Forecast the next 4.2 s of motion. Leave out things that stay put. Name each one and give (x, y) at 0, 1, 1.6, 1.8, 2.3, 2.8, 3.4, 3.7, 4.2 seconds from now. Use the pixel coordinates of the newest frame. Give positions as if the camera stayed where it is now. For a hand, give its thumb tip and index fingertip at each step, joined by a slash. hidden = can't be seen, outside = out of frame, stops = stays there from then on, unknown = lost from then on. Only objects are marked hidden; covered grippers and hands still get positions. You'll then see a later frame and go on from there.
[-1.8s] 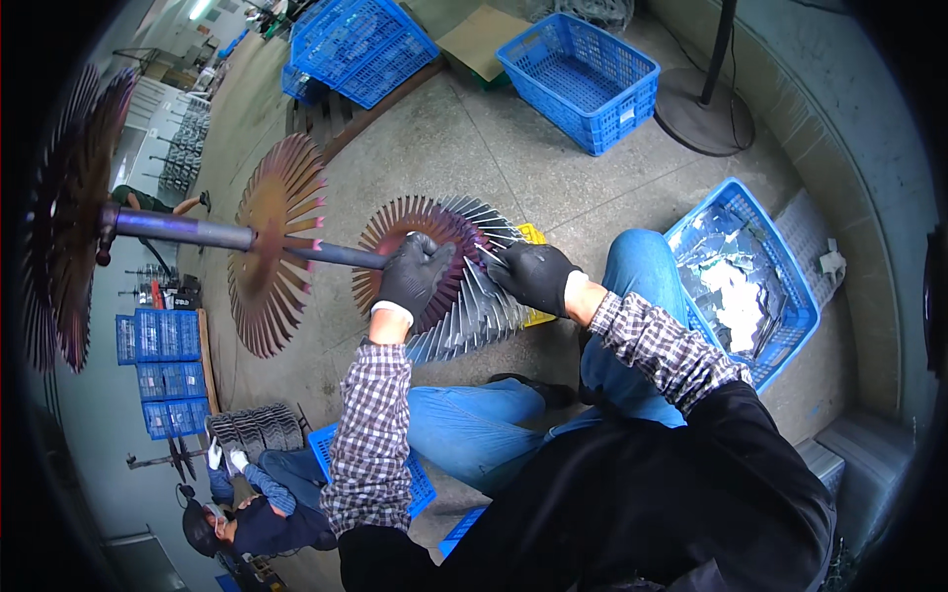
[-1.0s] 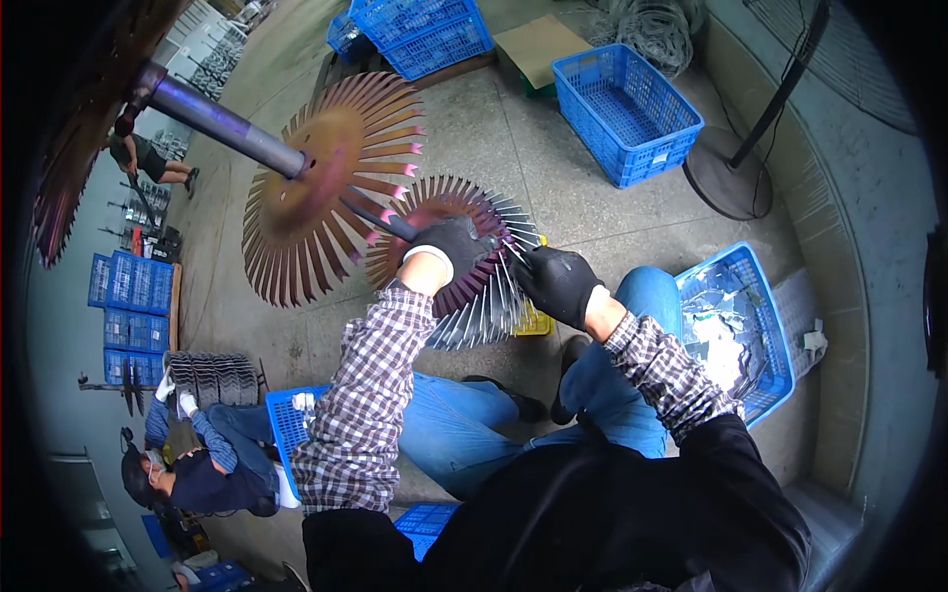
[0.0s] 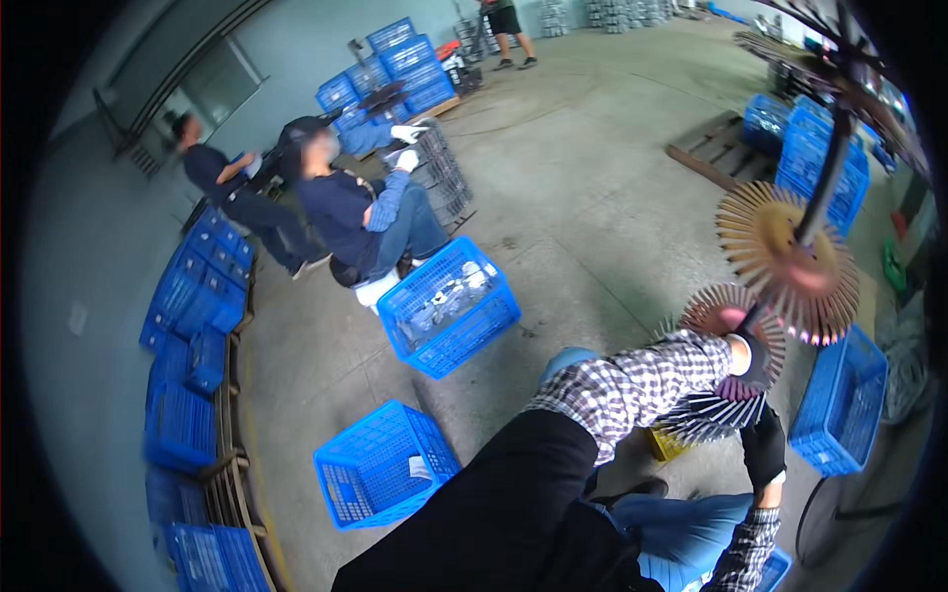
metal rack with slotted discs on a pole: (745, 326) (763, 319) (758, 308) (761, 308) (763, 311) (786, 355) (786, 355) (786, 355) (767, 335)
thin shiny metal plate: hidden hidden hidden hidden outside (759, 513) (737, 488) (783, 482) (792, 482)
left hand: (747, 388)/(749, 370) (768, 364)/(768, 366) (761, 335)/(751, 339) (764, 337)/(753, 340) (766, 342)/(756, 345) (766, 410)/(772, 415) (743, 480)/(732, 481) (757, 359)/(757, 356) (791, 276)/(788, 287)
right hand: (750, 428)/(757, 402) (803, 489)/(813, 475) outside outside outside (758, 549)/(760, 539) (724, 500)/(758, 481) (768, 492)/(785, 475) (790, 500)/(784, 488)

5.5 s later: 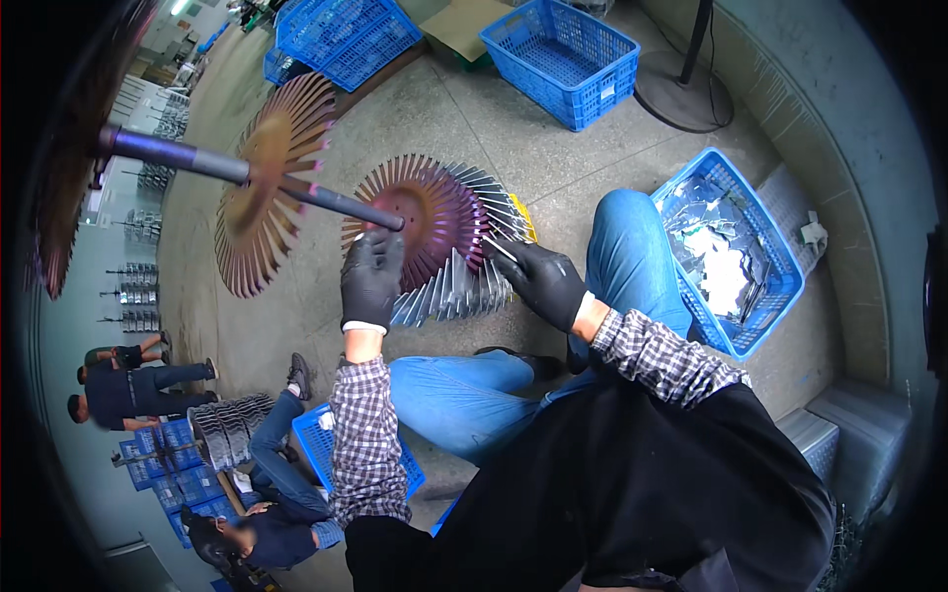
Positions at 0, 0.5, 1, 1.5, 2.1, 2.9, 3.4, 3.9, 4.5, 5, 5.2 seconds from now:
metal rack with slotted discs on a pole: (391, 221) (394, 219) (388, 209) (401, 203) (398, 204) (384, 196) (348, 219) (359, 218) (370, 212) (389, 211) (389, 215)
thin shiny metal plate: hidden hidden hidden hidden hidden hidden hidden hidden (733, 269) (663, 221) (565, 209)
left hand: (399, 242)/(392, 235) (436, 245)/(422, 239) (451, 225)/(424, 230) (465, 219)/(442, 220) (459, 229)/(457, 221) (424, 215)/(439, 199) (389, 228)/(390, 222) (393, 226)/(388, 229) (403, 230)/(405, 222) (426, 228)/(430, 225) (432, 224)/(430, 231)
right hand: (509, 265)/(502, 247) (499, 265)/(497, 250) (490, 264)/(494, 259) (492, 262)/(497, 258) (489, 268)/(483, 240) (748, 203)/(751, 180) (709, 278)/(722, 262) (713, 279)/(724, 262) (726, 284)/(733, 280) (673, 229)/(665, 234) (579, 218)/(572, 222)

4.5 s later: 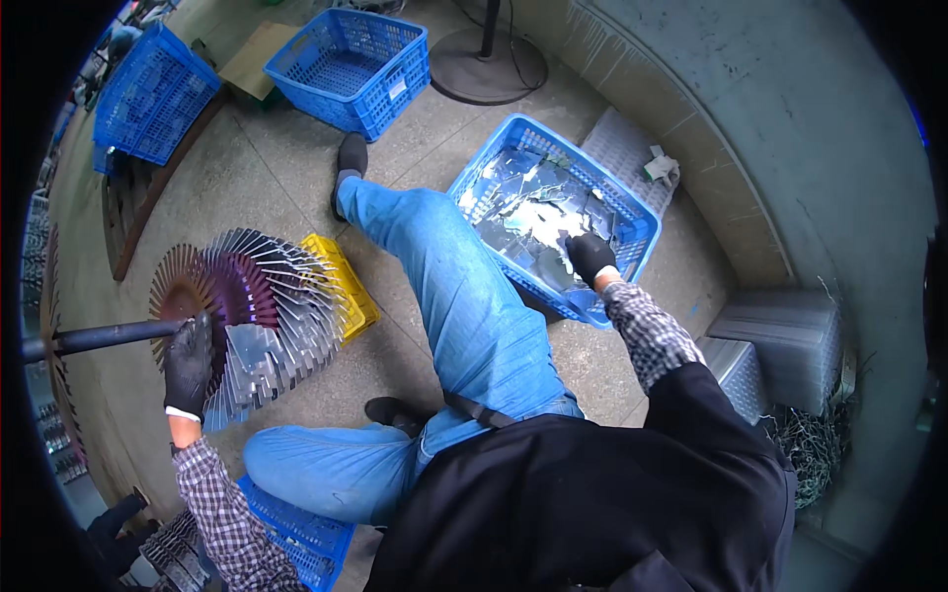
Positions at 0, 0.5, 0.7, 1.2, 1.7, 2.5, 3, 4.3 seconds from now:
metal rack with slotted discs on a pole: (173, 327) (190, 317) (192, 321) (188, 319) (192, 321) (199, 305) (187, 307) (196, 304)
thin shiny metal plate: (570, 237) (441, 232) (326, 264) (270, 302) (274, 311) (271, 312) (272, 311) (259, 319)
left hand: (208, 333)/(209, 322) (223, 325)/(227, 319) (225, 320)/(230, 325) (229, 326)/(228, 316) (229, 325)/(230, 319) (243, 308)/(237, 303) (241, 302)/(224, 315) (244, 308)/(243, 304)
right hand: (566, 255)/(575, 248) (454, 239)/(451, 245) (340, 270)/(339, 274) (282, 316)/(284, 306) (283, 328)/(285, 317) (280, 333)/(283, 318) (286, 334)/(273, 312) (280, 337)/(251, 307)

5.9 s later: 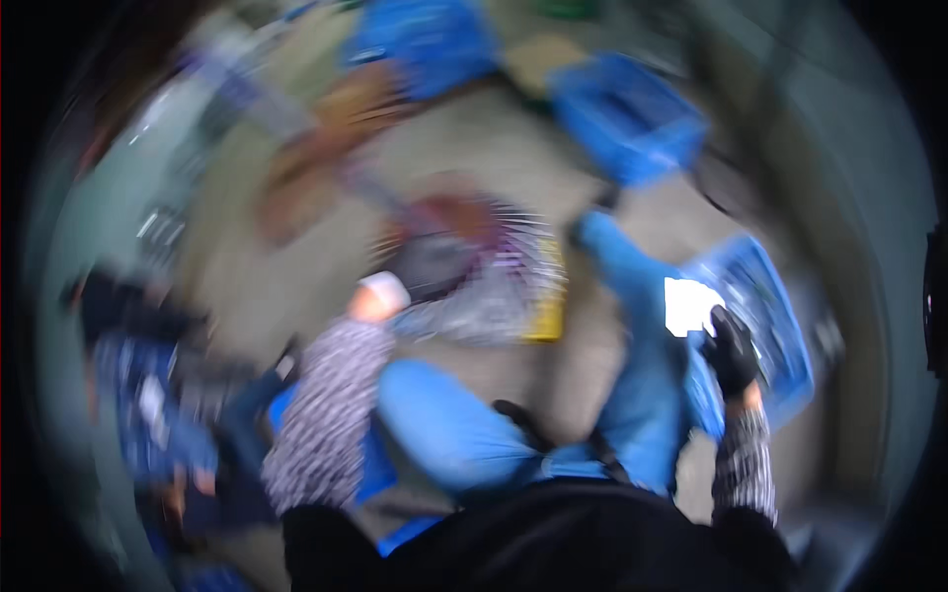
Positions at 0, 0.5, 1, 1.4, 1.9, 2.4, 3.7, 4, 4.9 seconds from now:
thin shiny metal plate: (692, 306) (502, 287) (515, 334) (556, 273) (520, 261) (526, 257) (510, 248) stops
left hand: (468, 258)/(466, 267) (470, 271)/(459, 288) (502, 309)/(506, 312) (456, 260)/(465, 268) (450, 242)/(451, 242) (449, 244)/(450, 243) (475, 233)/(448, 241) (483, 229)/(457, 233) (483, 229)/(466, 233)
right hand: (708, 330)/(710, 317) (535, 279)/(521, 271) (522, 352)/(508, 291) (552, 288)/(555, 277) (522, 264)/(523, 266) (525, 264)/(526, 262) (510, 267)/(509, 252) (511, 263)/(510, 251) (515, 269)/(512, 239)

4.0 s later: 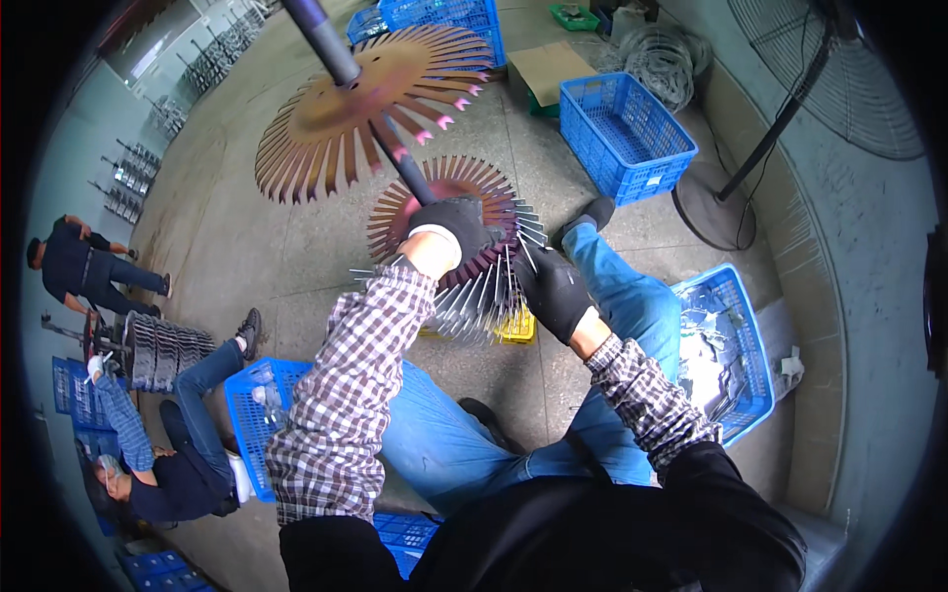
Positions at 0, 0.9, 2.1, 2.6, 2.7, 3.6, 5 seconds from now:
metal rack with slotted discs on a pole: (427, 200) (433, 200) (413, 206) (420, 192) (418, 189) (432, 218) (429, 209)
thin shiny metal plate: hidden hidden hidden hidden (749, 365) (565, 275) (539, 245)
left hand: (497, 229)/(467, 228) (497, 229)/(477, 230) (453, 232)/(445, 243) (453, 215)/(449, 222) (452, 211)/(452, 218) (536, 246)/(529, 255) (468, 240)/(466, 226)
right hand: (524, 271)/(523, 258) (527, 277)/(528, 246) (701, 387)/(701, 394) (748, 367)/(738, 376) (759, 366)/(748, 370) (580, 302)/(588, 248) (538, 260)/(535, 248)

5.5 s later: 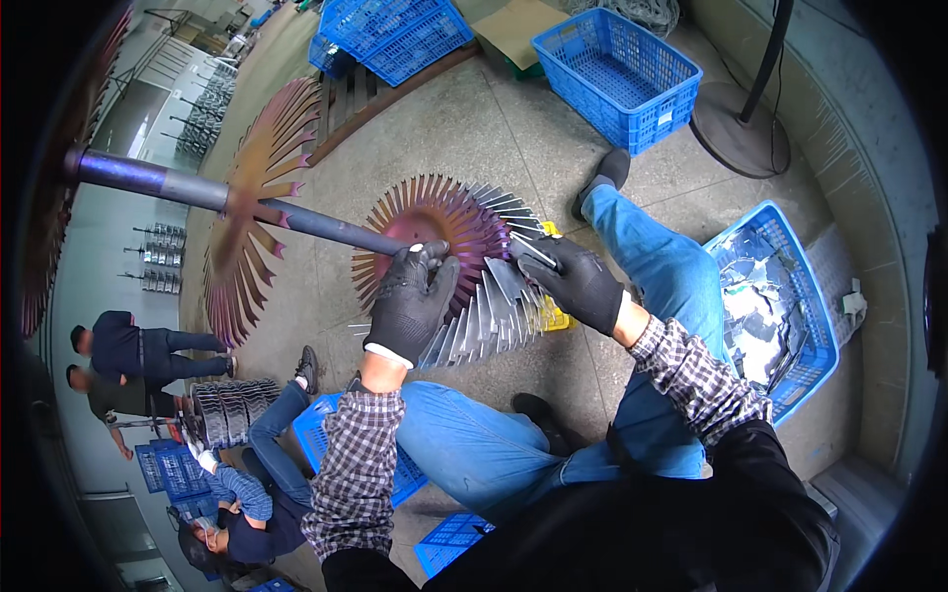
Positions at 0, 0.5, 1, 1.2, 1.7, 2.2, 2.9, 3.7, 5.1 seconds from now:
metal rack with slotted discs on a pole: (400, 249) (399, 249) (394, 242) (395, 240) (398, 236) (405, 240) (362, 245) (370, 241) (389, 252)
left hand: (455, 270)/(447, 253) (462, 265)/(450, 255) (478, 237)/(447, 247) (485, 242)/(454, 238) (485, 239)/(455, 240) (497, 247)/(472, 243) (418, 243)/(418, 252) (434, 240)/(431, 248) (455, 250)/(453, 248)
right hand: (534, 271)/(530, 254) (529, 272)/(519, 250) (526, 273)/(515, 247) (526, 274)/(514, 248) (525, 274)/(513, 246) (532, 286)/(515, 247) (747, 369)/(767, 350) (758, 353)/(765, 350) (536, 254)/(543, 248)

